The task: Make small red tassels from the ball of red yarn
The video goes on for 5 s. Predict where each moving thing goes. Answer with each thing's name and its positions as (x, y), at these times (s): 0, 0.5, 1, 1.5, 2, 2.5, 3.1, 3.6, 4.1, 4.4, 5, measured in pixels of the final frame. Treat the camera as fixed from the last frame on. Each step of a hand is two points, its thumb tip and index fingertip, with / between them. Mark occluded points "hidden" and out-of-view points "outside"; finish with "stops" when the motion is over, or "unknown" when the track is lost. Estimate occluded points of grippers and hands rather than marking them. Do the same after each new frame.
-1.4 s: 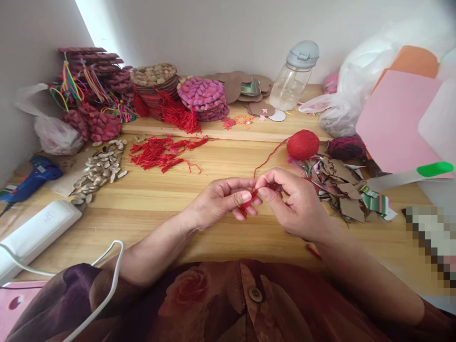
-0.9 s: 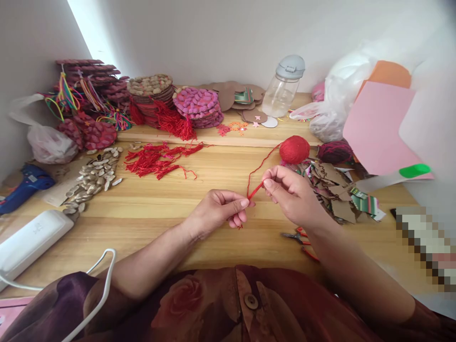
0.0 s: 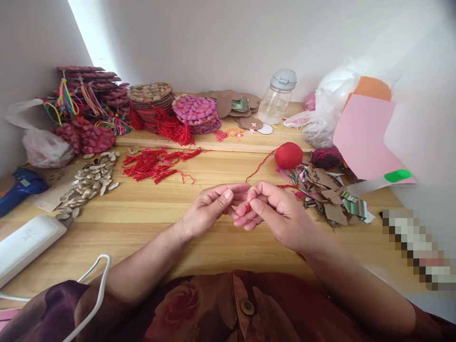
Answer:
small red yarn tassel bundle: (247, 207) (252, 203) (234, 187) (232, 188) (238, 190) (233, 188) (246, 199) (244, 198) (242, 197) (241, 195) (245, 194)
thin red tying thread: hidden hidden hidden (295, 178) (243, 199) (236, 217) hidden hidden hidden hidden (230, 192)
left hand: (232, 193)/(248, 188) (248, 211)/(247, 213) (237, 194)/(235, 197) (236, 192)/(234, 195) (239, 196)/(238, 199) (236, 192)/(234, 195) (244, 204)/(243, 208) (243, 203)/(242, 209) (242, 202)/(242, 205) (242, 203)/(241, 207) (243, 200)/(238, 203)
right hand: (251, 198)/(254, 205) (262, 187)/(264, 191) (290, 194)/(292, 196) (297, 180)/(303, 185) (247, 199)/(244, 190) (245, 217)/(244, 206) (241, 200)/(242, 207) (243, 201)/(245, 214) (239, 204)/(231, 196) (239, 205)/(230, 191) (242, 197)/(232, 191)

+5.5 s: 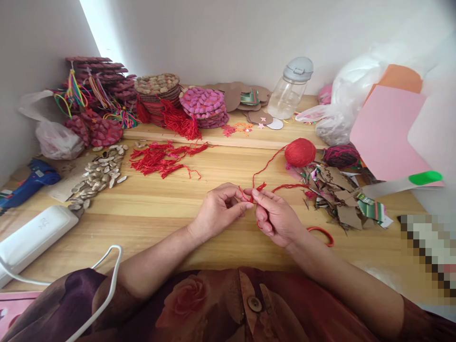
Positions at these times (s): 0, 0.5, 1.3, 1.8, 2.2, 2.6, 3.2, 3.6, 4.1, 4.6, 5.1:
small red yarn tassel bundle: (256, 192) (250, 203) (243, 208) (248, 205) (245, 206) (246, 206) (245, 205) (246, 207) (246, 202) (249, 199) (234, 206)
thin red tying thread: (242, 191) (236, 189) (240, 193) (253, 194) (253, 193) (254, 190) (252, 188) (253, 188) (256, 187) (254, 190) (248, 197)
left hand: (254, 205)/(246, 205) (253, 199)/(240, 199) (251, 201)/(249, 207) (254, 211)/(248, 206) (251, 206)/(248, 202) (252, 209)/(253, 210) (252, 210)/(253, 212) (253, 211)/(253, 214) (254, 209)/(251, 212) (253, 207)/(246, 221) (240, 184)/(240, 188)
right hand: (253, 191)/(246, 193) (247, 199)/(246, 207) (244, 199)/(242, 200) (254, 184)/(257, 194) (254, 180)/(257, 189) (252, 179)/(256, 187) (250, 177)/(255, 185) (250, 175)/(255, 184) (256, 178)/(263, 184) (251, 184)/(254, 190) (251, 182)/(255, 191)

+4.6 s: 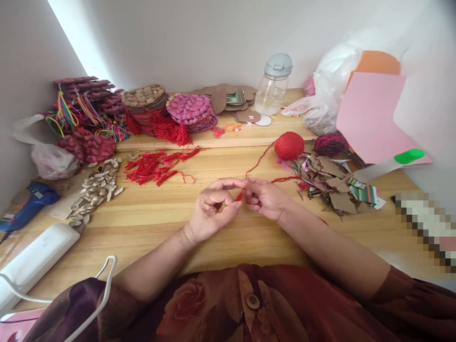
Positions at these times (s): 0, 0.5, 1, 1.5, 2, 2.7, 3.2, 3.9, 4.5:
small red yarn tassel bundle: (239, 197) (226, 204) (234, 202) (237, 201) (236, 202) (223, 204) (225, 208) hidden hidden
thin red tying thread: (245, 187) (239, 194) (238, 185) (239, 183) (240, 182) (233, 180) (238, 186) (239, 185) (239, 193)
left hand: (243, 203)/(238, 217) (229, 182)/(231, 187) (243, 196)/(240, 200) (242, 193)/(241, 199) (244, 199)/(243, 202) (236, 191)/(234, 194) (240, 194)/(237, 198) (241, 195)/(238, 199) (243, 199)/(240, 202)
right hand: (240, 181)/(246, 187) (240, 180)/(245, 188) (238, 187)/(241, 193) (238, 185)/(240, 190) (239, 185)/(241, 191) (257, 169)/(258, 187) (244, 180)/(242, 181) (247, 178)/(248, 181) (239, 191)/(237, 187)

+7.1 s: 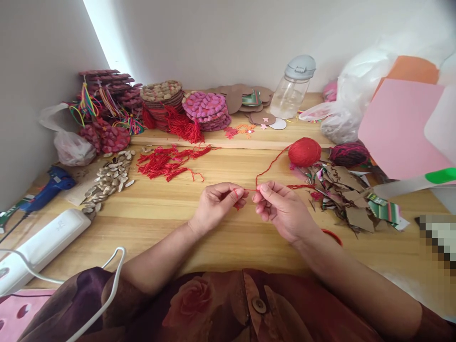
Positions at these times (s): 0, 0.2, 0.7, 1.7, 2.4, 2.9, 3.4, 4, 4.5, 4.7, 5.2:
small red yarn tassel bundle: hidden hidden (242, 206) (244, 207) (239, 205) (239, 207) (239, 205) (238, 207) (228, 200) (229, 201) (232, 205)
thin red tying thread: (250, 191) (247, 196) hidden hidden (245, 193) (251, 192) (249, 191) (247, 193) (245, 194) (245, 195) (244, 201)
left hand: (245, 192)/(247, 195) (243, 189)/(242, 195) (250, 193)/(245, 199) (250, 195)/(250, 195) (244, 194)/(246, 192) (246, 194)/(247, 192) (246, 193)/(247, 192) (245, 193)/(248, 195) (230, 177)/(227, 185) (232, 178)/(229, 186) (235, 181)/(232, 191)
right hand: (259, 186)/(260, 194) (251, 193)/(255, 202) (247, 199)/(247, 199) (248, 198)/(251, 200) (247, 198)/(248, 200) (254, 187)/(256, 193) (254, 187)/(255, 193) (249, 190)/(253, 196) (250, 193)/(258, 199) (255, 188)/(258, 192) (251, 190)/(255, 195)

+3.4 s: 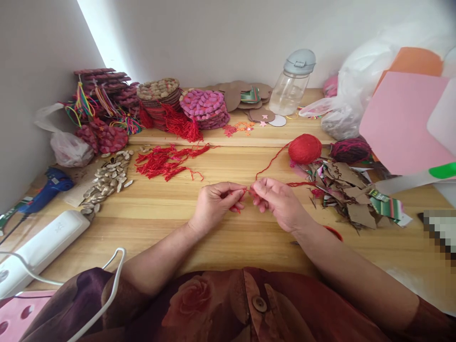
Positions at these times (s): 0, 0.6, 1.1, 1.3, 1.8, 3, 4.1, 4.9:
small red yarn tassel bundle: (239, 203) (238, 206) (227, 198) (228, 200) (231, 203) (243, 206) (242, 209) (237, 200)
thin red tying thread: (249, 189) (246, 191) (245, 192) (244, 193) (244, 199) hidden hidden hidden
left hand: (246, 190)/(247, 190) (245, 191)/(248, 193) (229, 175)/(227, 183) (231, 176)/(228, 184) (234, 179)/(231, 189) (253, 202)/(249, 200) (250, 197)/(244, 198) (243, 199)/(249, 197)

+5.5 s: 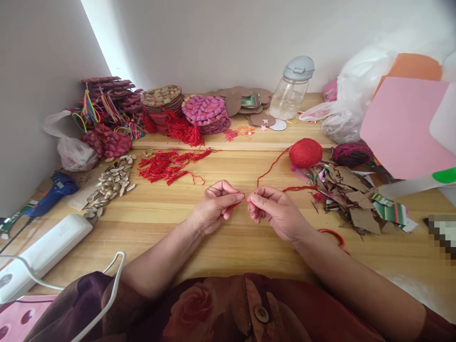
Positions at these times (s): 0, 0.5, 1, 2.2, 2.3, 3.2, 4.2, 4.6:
thin red tying thread: (246, 198) (244, 199) hidden (251, 194) (248, 193) (243, 195) (233, 212) hidden
left hand: (245, 196)/(232, 196) (247, 199)/(235, 199) (245, 195)/(239, 189) (248, 196)/(243, 196) (247, 195)/(243, 195) (244, 191)/(240, 194) (230, 186)/(228, 191) (241, 192)/(239, 195)
right hand: (252, 197)/(253, 203) (245, 202)/(243, 205) (245, 203)/(246, 206) (254, 190)/(258, 194) (259, 185)/(261, 187) (246, 198)/(248, 201) (238, 210)/(243, 215) (240, 206)/(242, 207)

